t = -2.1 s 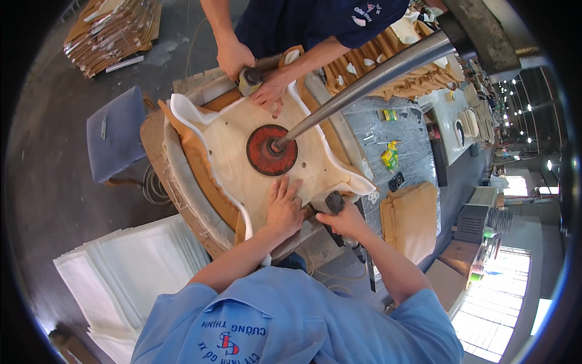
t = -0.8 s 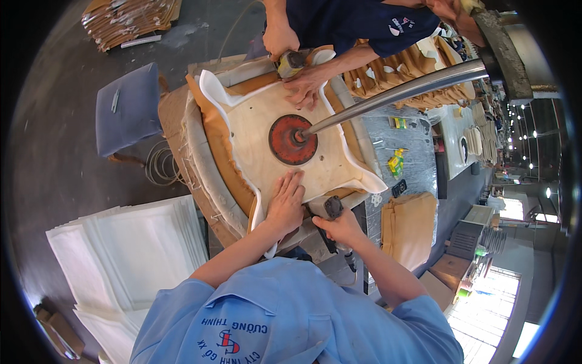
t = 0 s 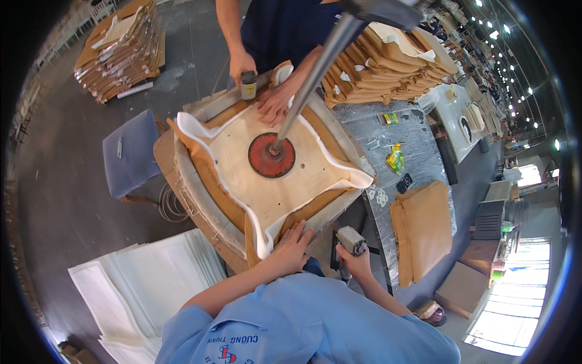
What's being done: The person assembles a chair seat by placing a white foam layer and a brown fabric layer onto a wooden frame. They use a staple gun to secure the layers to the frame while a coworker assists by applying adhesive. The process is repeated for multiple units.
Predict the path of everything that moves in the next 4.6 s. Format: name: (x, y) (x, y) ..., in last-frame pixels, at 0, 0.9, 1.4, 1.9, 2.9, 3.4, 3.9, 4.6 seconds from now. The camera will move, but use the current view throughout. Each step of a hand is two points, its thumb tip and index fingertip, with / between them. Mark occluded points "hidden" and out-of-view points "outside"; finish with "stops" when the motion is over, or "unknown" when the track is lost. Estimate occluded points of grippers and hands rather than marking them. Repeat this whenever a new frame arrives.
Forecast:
grey pneumatic staple gun: (349, 248) (374, 233) (380, 239) (390, 205) (378, 191) stops
seat upholstered in brown fabric: (270, 166) (271, 162) (280, 164) (284, 156) stops
square padded rotating seat mold: (264, 173) (268, 170) (272, 166) (275, 161) (275, 161) (275, 161) (275, 161) (264, 177)
brown fabric sheet: (423, 230) (423, 230) (423, 230) (423, 230) (423, 230) (424, 223) (424, 217) (422, 215)
left hand: (307, 256)/(310, 229) (294, 244)/(292, 226) (309, 239)/(314, 224) (309, 243)/(305, 215) (312, 250)/(292, 223) (303, 250)/(285, 230) (303, 254)/(288, 232) (334, 234)/(325, 217)
right hand: (336, 246)/(343, 231) (359, 229)/(364, 227) (365, 234)/(370, 231) (380, 200)/(380, 200) (375, 196)/(375, 198) (403, 209)/(403, 203) (410, 205)/(409, 209) (442, 215)/(438, 215)

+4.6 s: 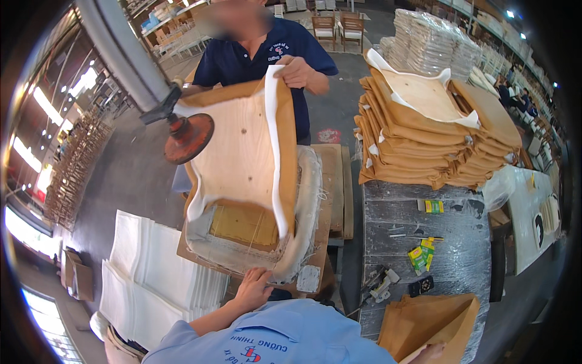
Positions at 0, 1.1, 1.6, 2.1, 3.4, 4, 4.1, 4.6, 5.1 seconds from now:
square padded rotating seat mold: (253, 218) (256, 208) (254, 207) (253, 209) (242, 214) (232, 211) stops
brown fabric sheet: (432, 328) (428, 351) hidden hidden outside (350, 278) (329, 275) (231, 231) (230, 124)
left hand: (273, 290)/(273, 271) (280, 288)/(291, 270) (277, 288)/(289, 272) (269, 287)/(281, 273) (234, 277)/(233, 255) (265, 276)/(280, 276) (262, 270)/(284, 283) (176, 198)/(185, 196) (150, 93)/(161, 92)

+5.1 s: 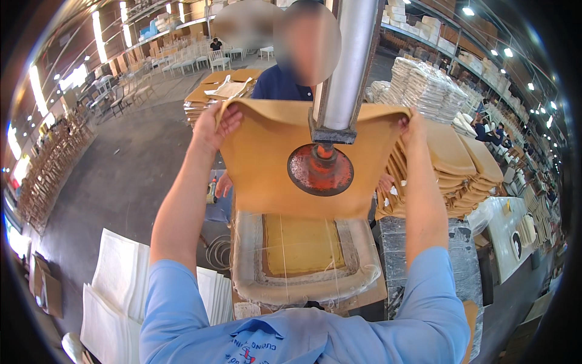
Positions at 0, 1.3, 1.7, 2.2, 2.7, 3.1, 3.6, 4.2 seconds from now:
brown fabric sheet: (305, 159) (298, 252) (298, 254) (297, 248) (288, 251) (278, 256) (278, 247) (278, 247)
wooden seat board with white foam: (109, 328) (109, 328) (109, 328) (109, 328) (109, 328) (109, 328) outside outside
left hand: (219, 100)/(231, 104) (228, 293)/(230, 294) (230, 296)/(233, 296) (234, 294)/(236, 294) (243, 294)/(244, 293) (224, 360)/(208, 363) outside outside/(176, 363)
right hand: (408, 107)/(404, 110) (379, 276)/(375, 280) (376, 277)/(372, 282) (384, 272)/(388, 271) (298, 305)/(299, 299) (319, 295)/(319, 288) (325, 286)/(327, 275) (322, 282)/(325, 269)

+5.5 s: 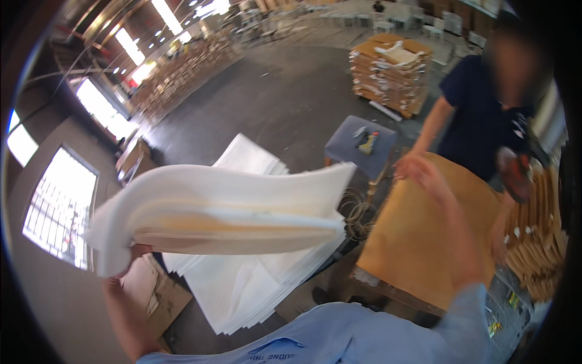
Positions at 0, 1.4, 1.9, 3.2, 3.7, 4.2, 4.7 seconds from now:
wooden seat board with white foam: (223, 214) (460, 211) (471, 205) (494, 228) (479, 205) (498, 225) (495, 225)
left hand: (149, 242)/(142, 224) (392, 230)/(399, 227) (393, 183)/(399, 175) (382, 244)/(384, 226) (386, 255)/(377, 238) (380, 230)/(371, 226) (363, 217)/(366, 226)
right hand: (414, 175)/(408, 167) (484, 263)/(467, 249) (511, 253)/(499, 237) (470, 276)/(475, 269) (470, 288)/(482, 283) (464, 282)/(476, 283) (465, 283)/(474, 282)

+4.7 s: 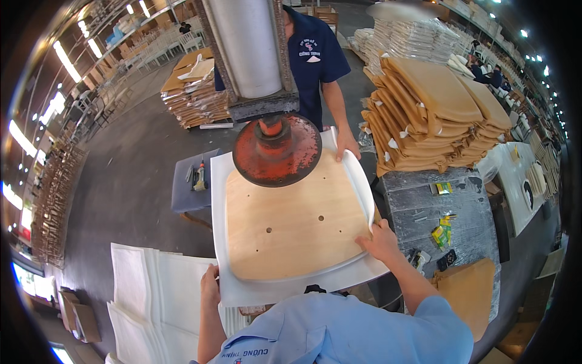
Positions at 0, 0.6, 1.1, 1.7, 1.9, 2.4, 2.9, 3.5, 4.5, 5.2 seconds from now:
brown fabric sheet: hidden hidden hidden hidden (213, 220) (296, 218) (300, 214) (300, 214) (302, 220) (296, 219)
left hand: (213, 262)/(225, 265) (230, 268)/(231, 268) (228, 255)/(234, 258) (227, 251)/(236, 255) (224, 255)/(234, 258) (230, 253)/(225, 260) (272, 251)/(272, 230) (276, 250)/(275, 231) (356, 274)/(365, 278) (353, 264)/(360, 269)
right hand: (357, 241)/(370, 229) (377, 227)/(377, 231) (377, 223)/(378, 227) (382, 219)/(382, 224) (376, 222)/(381, 229) (366, 230)/(373, 234) (323, 236)/(322, 217) (327, 237)/(326, 219) (373, 265)/(372, 264) (362, 260)/(369, 272)

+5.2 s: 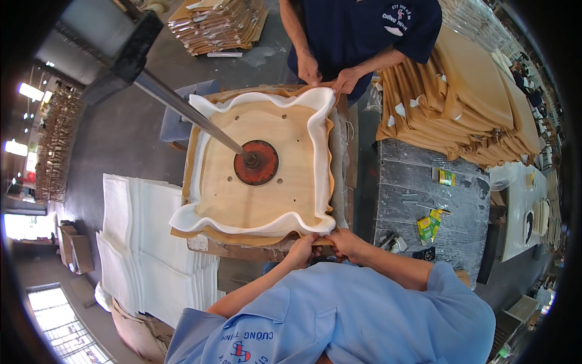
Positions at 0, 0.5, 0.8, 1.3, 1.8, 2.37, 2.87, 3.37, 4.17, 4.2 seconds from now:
left hand: (316, 232)/(322, 238) (278, 228)/(282, 244) (188, 235)/(186, 231) (211, 219)/(209, 231) (208, 219)/(211, 227) (198, 246)/(213, 251) (228, 222)/(235, 234) (211, 221)/(221, 233) (217, 227)/(223, 233) (226, 237)/(231, 236)
right hand: (323, 233)/(327, 247) (331, 232)/(332, 245) (339, 222)/(339, 234) (214, 233)/(213, 239) (214, 217)/(211, 230) (261, 240)/(251, 251) (274, 228)/(266, 243) (314, 224)/(297, 242) (346, 242)/(339, 253) (353, 246)/(345, 256)

